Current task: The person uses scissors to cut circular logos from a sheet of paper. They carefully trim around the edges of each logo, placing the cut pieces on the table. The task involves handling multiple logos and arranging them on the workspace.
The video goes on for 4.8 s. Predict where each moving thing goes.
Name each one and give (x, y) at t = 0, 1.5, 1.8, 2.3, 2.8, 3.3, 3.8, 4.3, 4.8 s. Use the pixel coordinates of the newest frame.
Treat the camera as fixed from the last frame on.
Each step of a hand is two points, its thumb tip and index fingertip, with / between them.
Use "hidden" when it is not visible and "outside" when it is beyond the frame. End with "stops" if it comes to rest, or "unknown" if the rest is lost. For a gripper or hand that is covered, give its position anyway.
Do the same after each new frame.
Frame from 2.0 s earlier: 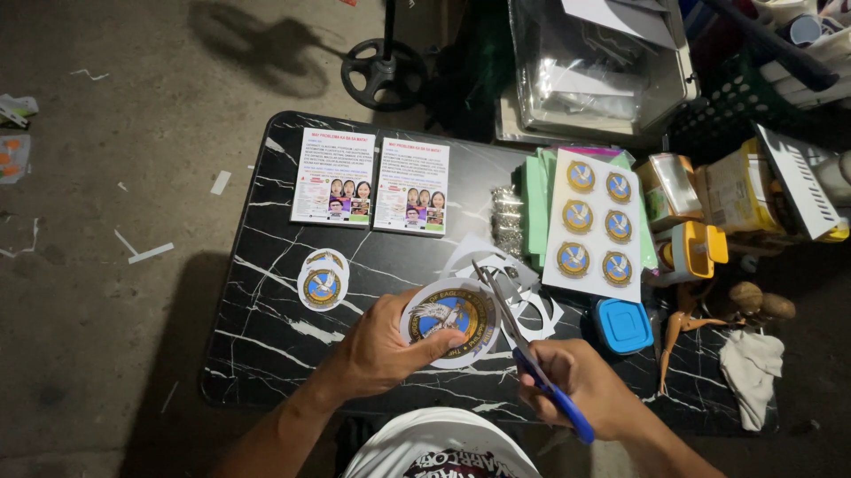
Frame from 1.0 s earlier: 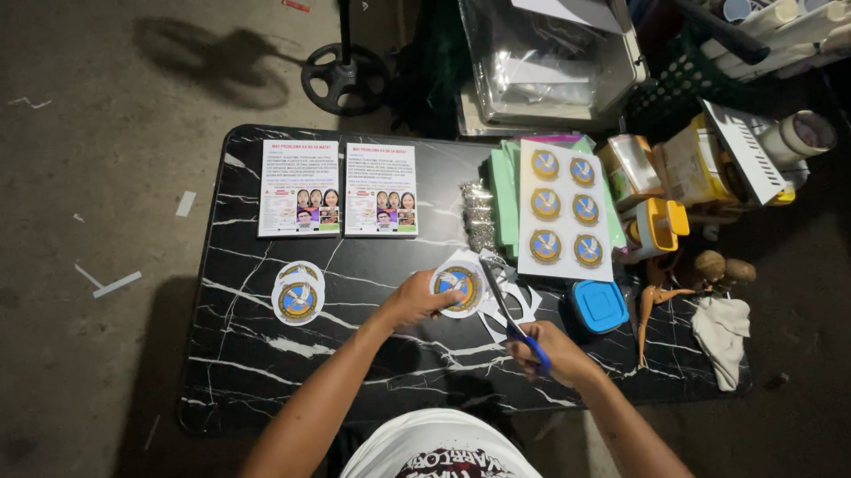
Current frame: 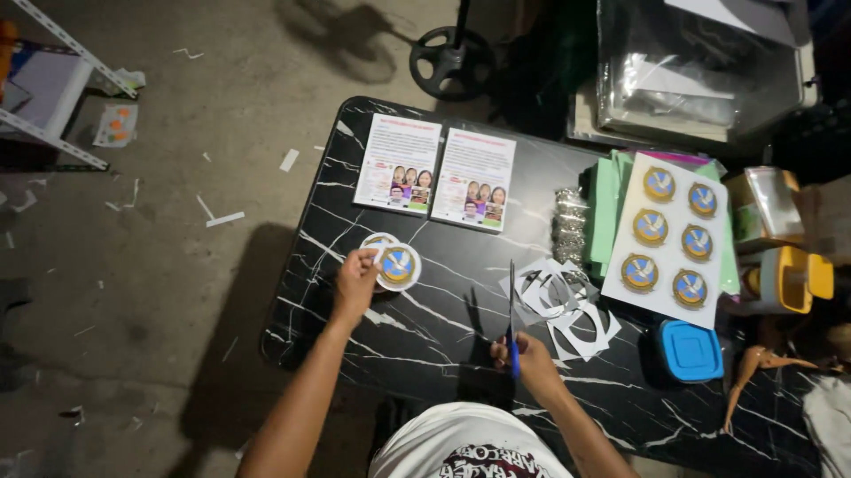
round eagle logo cutout: (396, 266) (387, 267) (387, 267) (387, 267) (384, 265) (382, 260) (372, 267) (388, 268) (397, 270)
left hand: (380, 265)/(377, 253) (380, 296)/(386, 243) (379, 295)/(385, 242) (381, 294)/(384, 239) (379, 294)/(381, 238) (359, 271)/(346, 257) (373, 299)/(354, 246) (381, 296)/(381, 240) (426, 300)/(420, 261)
right hand: (498, 347)/(499, 345) (516, 363)/(524, 333) (523, 365)/(522, 335) (518, 362)/(522, 334) (479, 332)/(481, 298) (406, 268)/(406, 250) (410, 273)/(404, 251) (422, 286)/(421, 267) (600, 300)/(614, 280)

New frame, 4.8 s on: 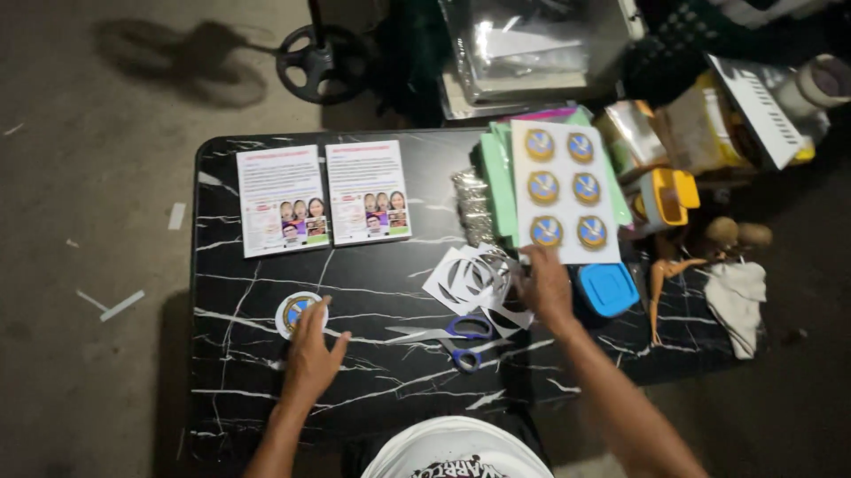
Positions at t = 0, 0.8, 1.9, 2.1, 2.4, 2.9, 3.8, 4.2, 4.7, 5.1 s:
blue-handled scissors: (448, 336) (448, 336) (448, 336) (448, 336) (445, 331) (450, 347) (425, 366) (430, 355) (437, 347) (442, 341)
sheet of six eagle logos: (562, 190) (568, 186) (393, 255) (349, 243) (327, 251) (312, 217) (348, 151) (357, 147) (396, 172) (404, 181)
left hand: (347, 334)/(326, 298) (385, 349)/(376, 313) (374, 313)/(387, 292) (320, 309)/(321, 292) (303, 311)/(300, 290) (268, 299)/(271, 268) (262, 272)/(259, 220) (273, 270)/(271, 218) (325, 287)/(331, 257) (339, 291)/(342, 262)
right hand: (514, 274)/(519, 252) (551, 249)/(552, 243) (429, 400)/(418, 389) (450, 375)/(447, 354) (459, 360)/(463, 324) (455, 362)/(453, 348) (408, 428)/(416, 384) (415, 397)/(426, 389) (420, 398)/(425, 380) (424, 382)/(436, 381)

